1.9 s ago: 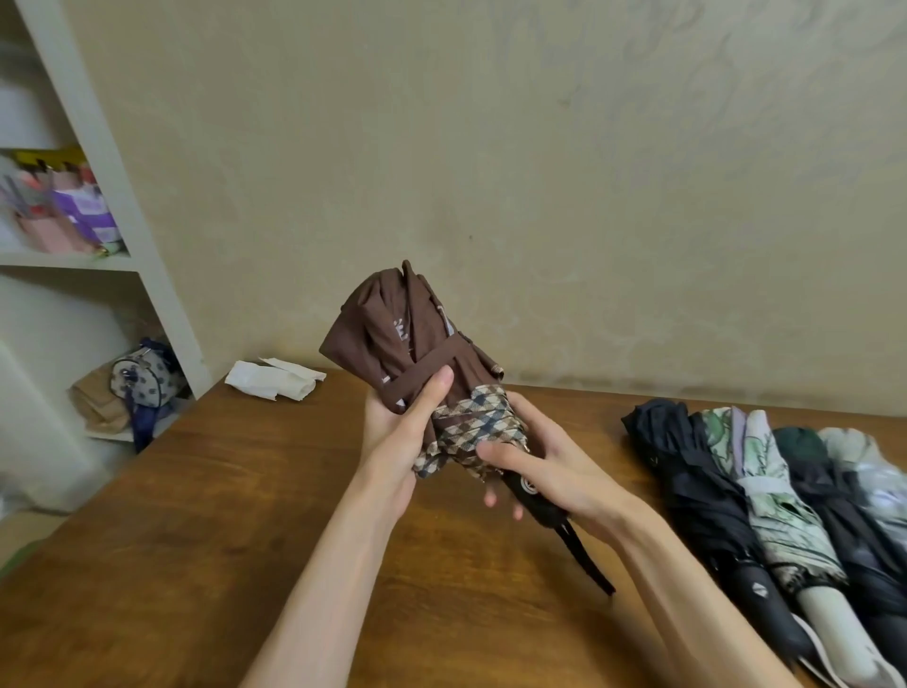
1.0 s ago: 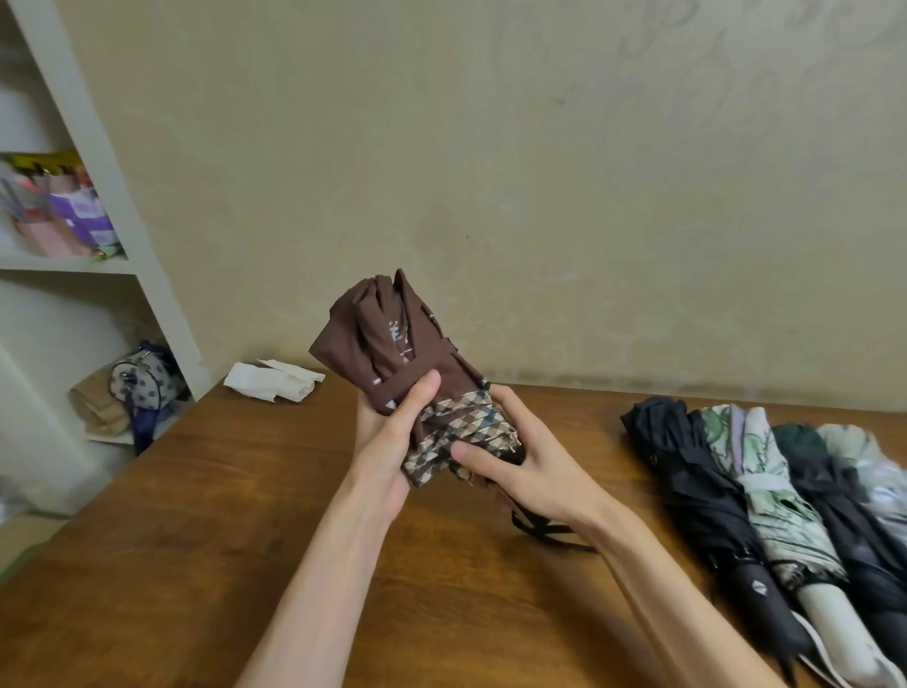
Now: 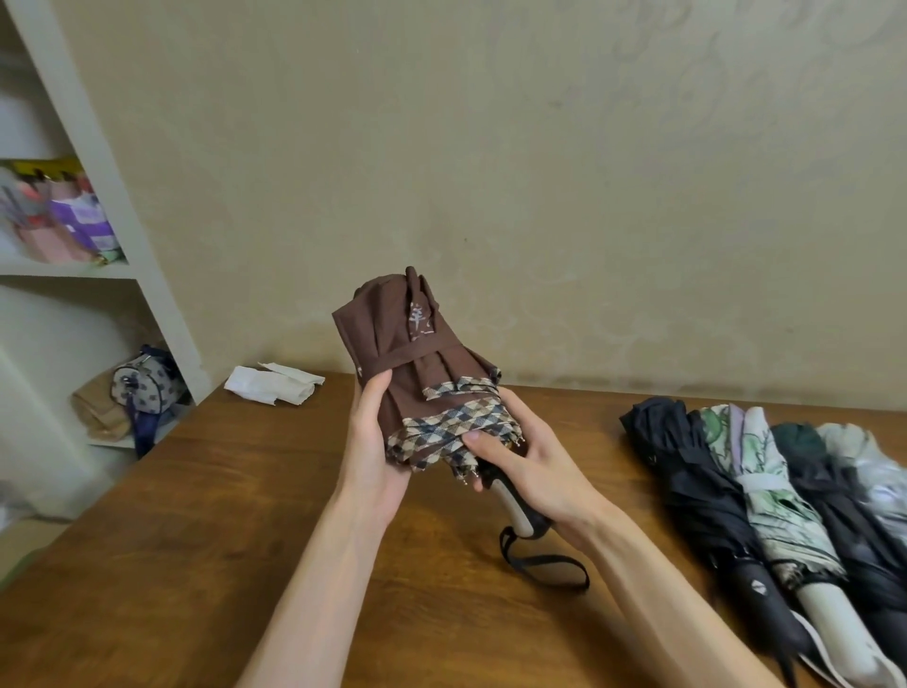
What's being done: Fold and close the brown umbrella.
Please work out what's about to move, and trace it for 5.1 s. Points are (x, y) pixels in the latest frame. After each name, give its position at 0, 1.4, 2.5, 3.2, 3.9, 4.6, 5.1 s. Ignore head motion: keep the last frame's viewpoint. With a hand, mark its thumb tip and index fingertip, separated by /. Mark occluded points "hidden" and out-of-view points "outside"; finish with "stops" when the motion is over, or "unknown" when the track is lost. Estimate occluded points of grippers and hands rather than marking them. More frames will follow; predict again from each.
brown umbrella with plaid trim: (437, 397) (435, 413) (417, 402) (423, 419) (418, 423) (421, 434) (488, 450)
left hand: (390, 369)/(402, 358) (426, 391)/(432, 376) (426, 375)/(394, 360) (427, 379)/(397, 366) (436, 383)/(400, 354) (449, 388)/(412, 356) (508, 412)/(463, 334)
right hand: (466, 430)/(469, 390) (450, 449)/(455, 382) (436, 472)/(452, 394) (472, 445)/(464, 405) (515, 411)/(507, 390) (534, 373)/(520, 390) (520, 398)/(500, 397)

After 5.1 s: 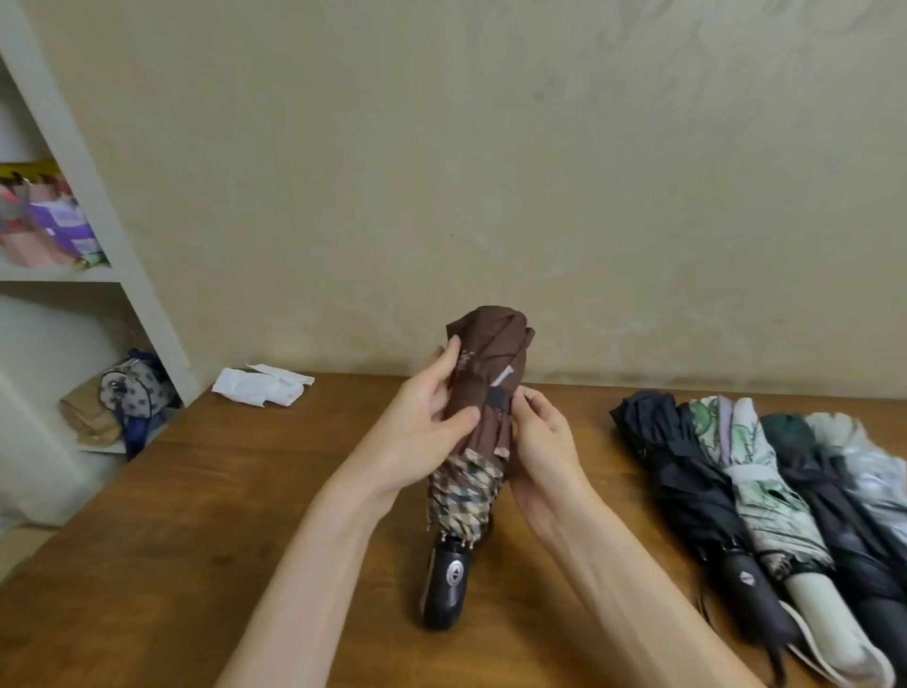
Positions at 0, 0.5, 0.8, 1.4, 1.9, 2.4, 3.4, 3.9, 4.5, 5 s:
brown umbrella with plaid trim: (475, 447) (473, 452) (438, 442) (446, 412) (438, 403) (432, 412) (453, 400) (457, 400) (473, 429) (482, 431)
left hand: (494, 409)/(448, 331) (498, 414)/(493, 427) (445, 398)/(450, 417) (470, 392)/(455, 374) (459, 376)/(445, 357) (440, 370)/(436, 358) (487, 384)/(459, 356) (485, 388)/(461, 354) (470, 370)/(479, 360) (483, 369)/(486, 358)
right hand: (506, 395)/(487, 393) (512, 388)/(499, 393) (527, 388)/(516, 399) (493, 376)/(505, 402) (510, 363)/(512, 382) (524, 370)/(522, 391) (493, 374)/(501, 387) (499, 365)/(513, 346) (493, 373)/(491, 387) (498, 370)/(494, 384)

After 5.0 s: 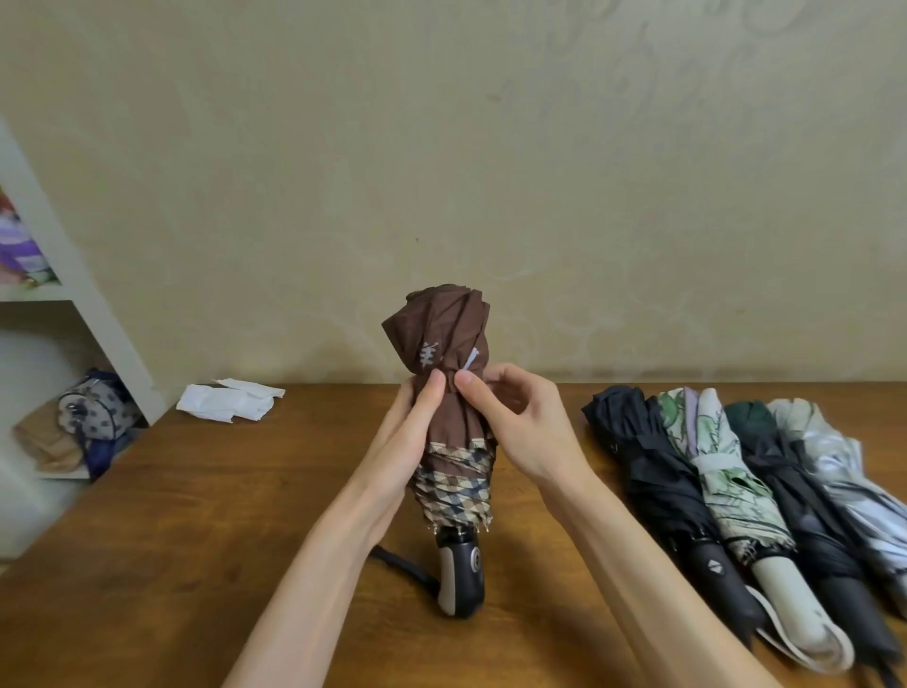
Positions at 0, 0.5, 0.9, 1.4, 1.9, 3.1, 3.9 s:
brown umbrella with plaid trim: (451, 437) (451, 447) (449, 454) (429, 461) (538, 501) (518, 469) (440, 451)
black umbrella: (666, 499) (666, 499) (666, 499) (666, 499) (666, 499) (578, 465) (489, 452)
white and green patterned umbrella: (738, 501) (738, 501) (738, 501) (738, 501) (738, 501) (625, 471) (534, 448)
dark green and black umbrella: (802, 512) (802, 512) (802, 512) (802, 512) (802, 512) (686, 483) (583, 454)
silver-grey umbrella: (849, 487) (849, 487) (849, 487) (849, 487) (849, 487) (865, 502) (668, 465)
left hand: (448, 374)/(453, 362) (449, 389)/(453, 398) (444, 392)/(450, 403) (428, 389)/(435, 416) (552, 460)/(525, 460) (617, 574)/(605, 473) (492, 510)/(468, 420)
right hand: (463, 374)/(461, 389) (482, 373)/(453, 392) (460, 383)/(463, 400) (450, 399)/(446, 387) (546, 428)/(542, 422) (644, 473)/(674, 426) (548, 433)/(579, 392)

